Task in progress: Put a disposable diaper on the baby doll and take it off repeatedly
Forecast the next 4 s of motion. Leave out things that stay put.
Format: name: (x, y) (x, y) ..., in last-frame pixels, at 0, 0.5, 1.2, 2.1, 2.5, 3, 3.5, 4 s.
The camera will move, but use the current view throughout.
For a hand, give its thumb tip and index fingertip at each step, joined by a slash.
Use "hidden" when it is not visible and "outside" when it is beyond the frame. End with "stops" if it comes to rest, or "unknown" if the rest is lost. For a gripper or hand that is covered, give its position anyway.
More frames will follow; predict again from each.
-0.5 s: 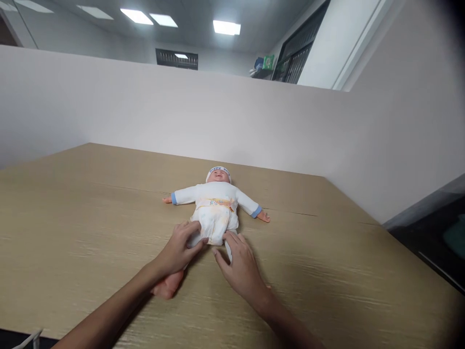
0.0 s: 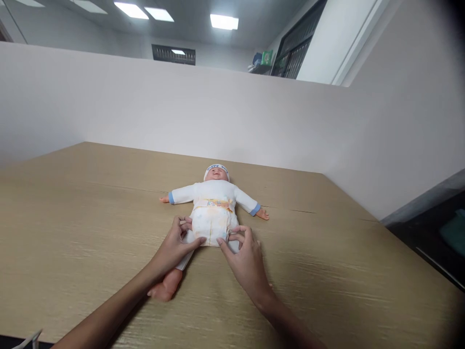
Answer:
white disposable diaper: (213, 222) (212, 222) (212, 224) (215, 229) (213, 231) (212, 231) (212, 228) (211, 224)
left hand: (203, 237)/(192, 225) (204, 228)/(208, 225) (197, 230)/(194, 224) (237, 219)/(233, 206) (233, 219)/(230, 205) (232, 218)/(232, 204) (231, 206)/(230, 198) (190, 186)/(186, 183)
right hand: (220, 238)/(232, 235) (218, 235)/(222, 241) (230, 242)/(232, 238) (249, 207)/(253, 218) (232, 201)/(236, 211) (231, 211)/(226, 211) (250, 214)/(238, 203) (253, 210)/(253, 200)

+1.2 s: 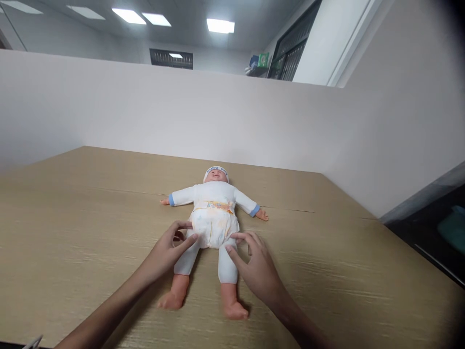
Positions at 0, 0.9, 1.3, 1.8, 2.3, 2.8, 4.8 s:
baby doll in white outfit: (214, 216) (215, 219) (215, 219) (215, 219) (215, 219) (212, 221) outside
left hand: (198, 232)/(194, 226) (237, 220)/(233, 207) (233, 220)/(230, 206) (233, 219)/(232, 205) (231, 207)/(230, 199) (190, 188)/(186, 185) unknown
right hand: (231, 243)/(232, 238) (249, 208)/(253, 218) (232, 202)/(236, 212) (231, 212)/(227, 213) (250, 215)/(238, 204) (253, 210)/(253, 200) outside

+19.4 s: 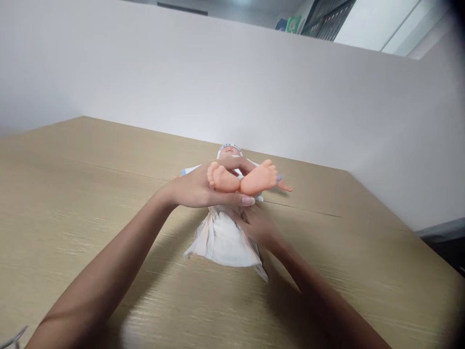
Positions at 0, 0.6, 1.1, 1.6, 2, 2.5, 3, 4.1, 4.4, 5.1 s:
baby doll in white outfit: (232, 177) (239, 199) (232, 196) stops
white disposable diaper: (225, 238) (230, 243) (230, 243) (230, 243) (232, 236) (235, 195) (233, 194) (230, 215) (230, 214) (227, 222)
left hand: (253, 204)/(259, 183) (227, 261)/(241, 235) (188, 255)/(211, 244) (205, 267)/(213, 245) (215, 229)/(212, 230) (229, 172)/(221, 178) (230, 168)/(221, 175) (221, 183)/(222, 194) (219, 178)/(213, 193) (256, 211)/(255, 205)
right hand: (232, 210)/(228, 200) (274, 246)/(255, 228) (270, 251)/(249, 246) (249, 273)/(245, 241) (255, 241)/(249, 241) (256, 181)/(252, 187) (247, 179)/(243, 182) (258, 210)/(252, 196) (264, 216)/(263, 211) (262, 219)/(272, 229)

